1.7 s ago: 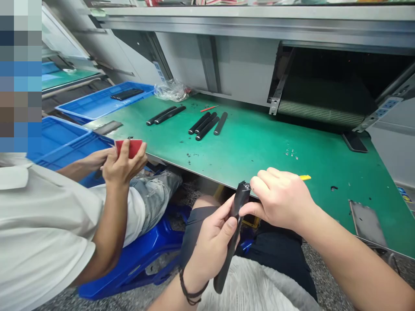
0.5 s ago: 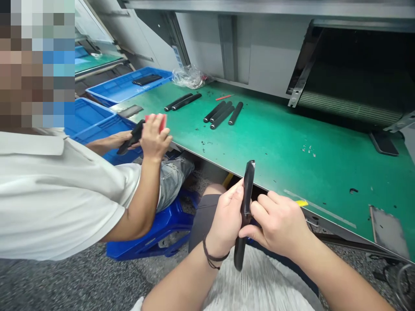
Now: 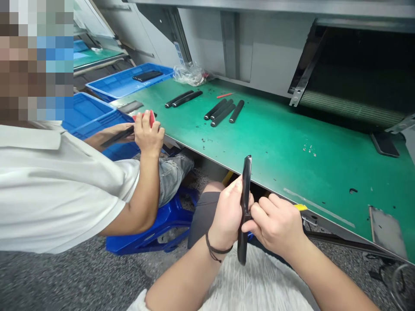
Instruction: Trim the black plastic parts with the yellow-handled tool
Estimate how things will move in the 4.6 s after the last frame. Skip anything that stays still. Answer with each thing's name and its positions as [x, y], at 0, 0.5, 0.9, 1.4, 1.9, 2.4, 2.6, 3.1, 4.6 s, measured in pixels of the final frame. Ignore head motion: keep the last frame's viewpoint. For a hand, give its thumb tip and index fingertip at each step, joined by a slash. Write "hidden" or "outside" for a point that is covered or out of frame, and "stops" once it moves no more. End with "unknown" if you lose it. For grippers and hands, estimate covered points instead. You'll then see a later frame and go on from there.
long black plastic part: [244, 210] [243, 202] [234, 190] [226, 186] [217, 186] [237, 212] [230, 209] [236, 213] [249, 241]
yellow-handled utility knife: [278, 213] [275, 216] [270, 223] [270, 221] [261, 211] [259, 231] [266, 237] [272, 228] [288, 213]
left hand: [243, 177]/[254, 186] [242, 169]/[251, 174] [227, 162]/[237, 161] [215, 165]/[225, 163] [205, 168]/[215, 166] [241, 209]/[241, 201] [245, 216]/[241, 227] [248, 220]/[243, 231] [253, 210]/[255, 231]
right hand: [241, 227]/[256, 217] [243, 239]/[256, 225] [232, 245]/[252, 235] [236, 232]/[254, 231] [252, 218]/[253, 192] [240, 232]/[246, 236] [254, 236]/[244, 235] [238, 250]/[254, 244] [256, 222]/[269, 223]

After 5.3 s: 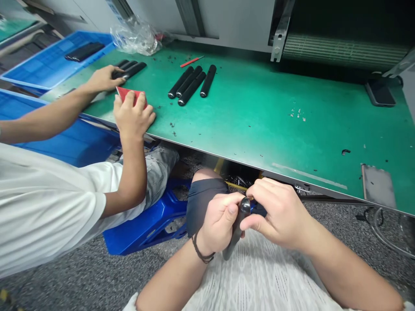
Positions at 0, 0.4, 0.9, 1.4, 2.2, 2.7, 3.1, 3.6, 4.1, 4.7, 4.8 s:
long black plastic part: [236, 229] [238, 229] [232, 235] [234, 233] [229, 217] [217, 191] [212, 187] [211, 186] [208, 182] stops
yellow-handled utility knife: [276, 198] [277, 198] [265, 191] [276, 188] [266, 207] [262, 215] [266, 214] [268, 213] [258, 208] [261, 202] [258, 208]
left hand: [236, 202]/[246, 221] [233, 201]/[244, 224] [231, 178]/[243, 199] [235, 176]/[236, 200] [217, 157]/[232, 181] [190, 143]/[211, 157] [176, 143]/[197, 152] [175, 145]/[193, 154] [167, 145]/[183, 151] stops
right hand: [238, 228]/[252, 210] [242, 227]/[259, 217] [256, 191]/[252, 185] [235, 210]/[255, 199] [225, 236]/[246, 220] [218, 263]/[244, 234] [223, 241]/[247, 230] [225, 235]/[248, 228] [247, 209]/[247, 198] [254, 200]/[254, 201] [243, 208]/[238, 190]

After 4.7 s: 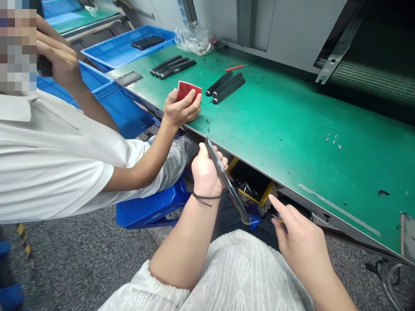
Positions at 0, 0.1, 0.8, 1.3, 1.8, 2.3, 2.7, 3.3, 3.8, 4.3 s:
long black plastic part: [228, 181] [228, 183] [241, 199] [251, 133] [245, 109] stops
yellow-handled utility knife: [283, 222] [281, 228] [284, 256] [278, 215] [298, 221] [282, 235] [266, 255] [282, 263] [289, 254] outside
left hand: [201, 142]/[214, 149] [202, 143]/[215, 149] [257, 179]/[267, 169] [254, 140]/[251, 132] [271, 121]/[273, 113] [273, 197]/[283, 208] [270, 223]/[263, 239] [201, 232]/[194, 232] [214, 204]/[211, 203] unknown
right hand: [276, 217]/[274, 218] [264, 223]/[263, 203] [261, 242]/[260, 258] [278, 220]/[267, 204] [288, 220]/[290, 187] [270, 243]/[277, 186] [252, 271]/[257, 199] [271, 275]/[267, 216] [277, 264]/[269, 225] [330, 294]/[303, 289]

